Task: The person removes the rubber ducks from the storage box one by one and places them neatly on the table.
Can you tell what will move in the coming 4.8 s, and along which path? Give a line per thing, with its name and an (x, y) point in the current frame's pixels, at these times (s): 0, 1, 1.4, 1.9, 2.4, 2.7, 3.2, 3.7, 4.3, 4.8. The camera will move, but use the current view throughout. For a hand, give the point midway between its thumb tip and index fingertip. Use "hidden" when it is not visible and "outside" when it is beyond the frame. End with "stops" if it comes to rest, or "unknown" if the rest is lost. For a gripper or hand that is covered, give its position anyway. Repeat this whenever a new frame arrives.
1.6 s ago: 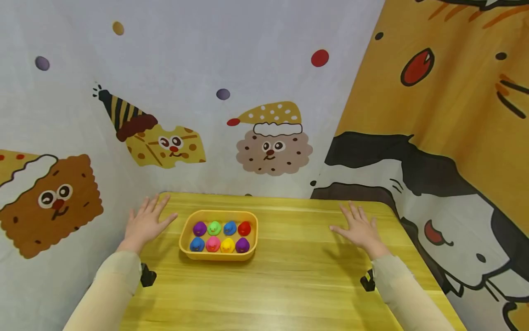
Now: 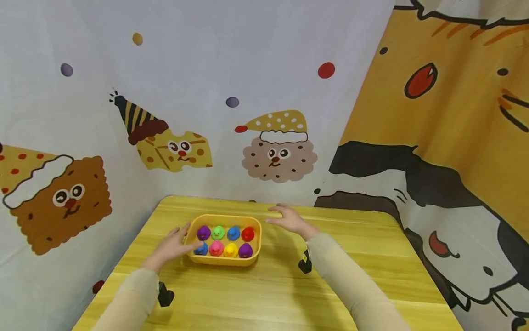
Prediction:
red rubber duck: (248, 234) (248, 234) (248, 234) (248, 234) (247, 233) (247, 233) (245, 230) (247, 226) (248, 223) (252, 222)
right hand: (269, 215) (251, 225) (248, 227) (245, 231) (247, 235) (247, 234) (244, 231) (247, 226) (248, 223) (252, 221)

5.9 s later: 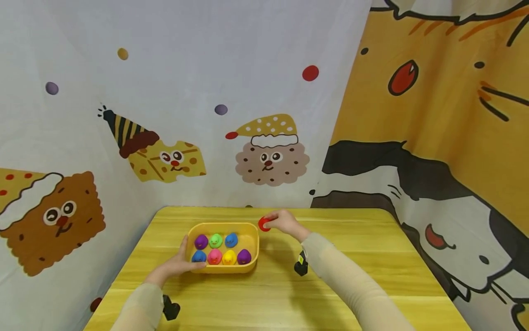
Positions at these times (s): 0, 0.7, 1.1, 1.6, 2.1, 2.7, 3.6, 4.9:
red rubber duck: (264, 223) (270, 225) (274, 225) (277, 228) (280, 234) stops
right hand: (265, 223) (271, 224) (273, 225) (278, 229) (282, 236) (280, 238) (281, 238) (246, 240)

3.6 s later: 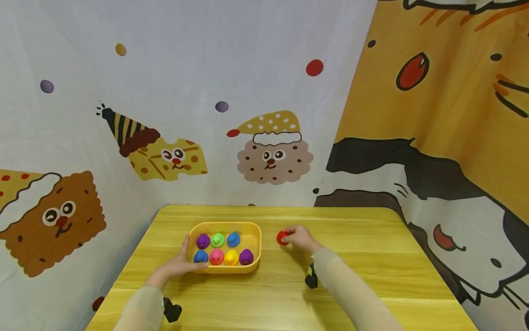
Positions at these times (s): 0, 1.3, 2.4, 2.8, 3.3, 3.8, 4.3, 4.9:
right hand: (284, 238) (248, 240) (244, 256) (245, 259) (245, 261) (244, 259) (245, 255) (247, 251)

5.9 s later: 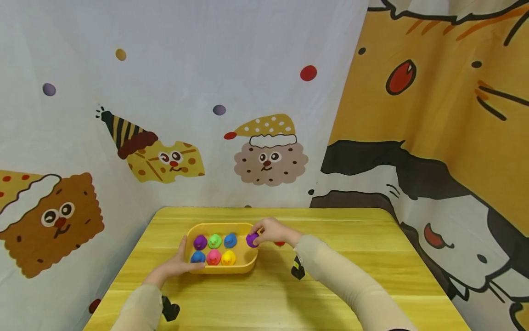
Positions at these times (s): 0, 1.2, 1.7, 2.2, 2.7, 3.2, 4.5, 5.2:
purple rubber duck: (252, 240) (276, 231) (283, 234) (290, 234) (295, 234) (297, 235) (297, 237) (296, 240)
right hand: (252, 241) (276, 232) (284, 235) (291, 235) (296, 236) stops

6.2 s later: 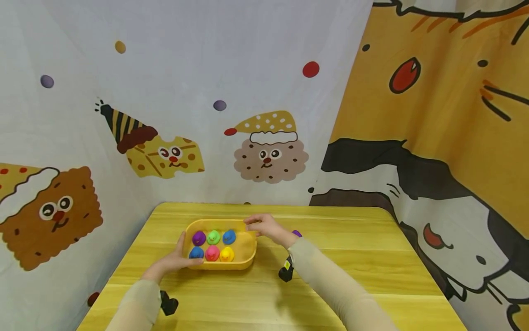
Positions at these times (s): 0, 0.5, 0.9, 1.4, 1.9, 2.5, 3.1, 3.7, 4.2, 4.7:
yellow rubber duck: (227, 254) (227, 254) (227, 254) (227, 254) (227, 254) (226, 254) (227, 254) (224, 250) (224, 244) (229, 238)
right hand: (246, 226) (227, 233) (226, 242) (225, 251) (224, 255) (225, 256) (225, 255) (223, 250) (224, 246) (230, 239)

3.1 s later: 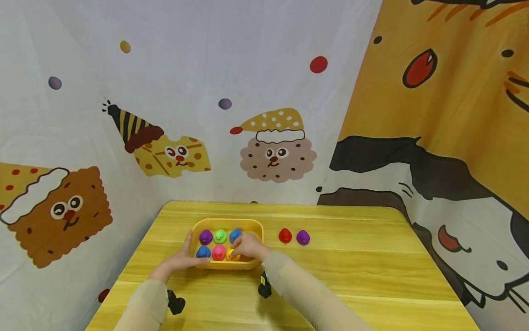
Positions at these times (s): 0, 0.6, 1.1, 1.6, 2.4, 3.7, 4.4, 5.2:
yellow rubber duck: (233, 254) (230, 249) (230, 244) (235, 238) (253, 232) (294, 226) (309, 228) (319, 235)
right hand: (231, 255) (229, 250) (230, 245) (236, 239) (255, 232) (296, 227) (310, 229) (321, 236)

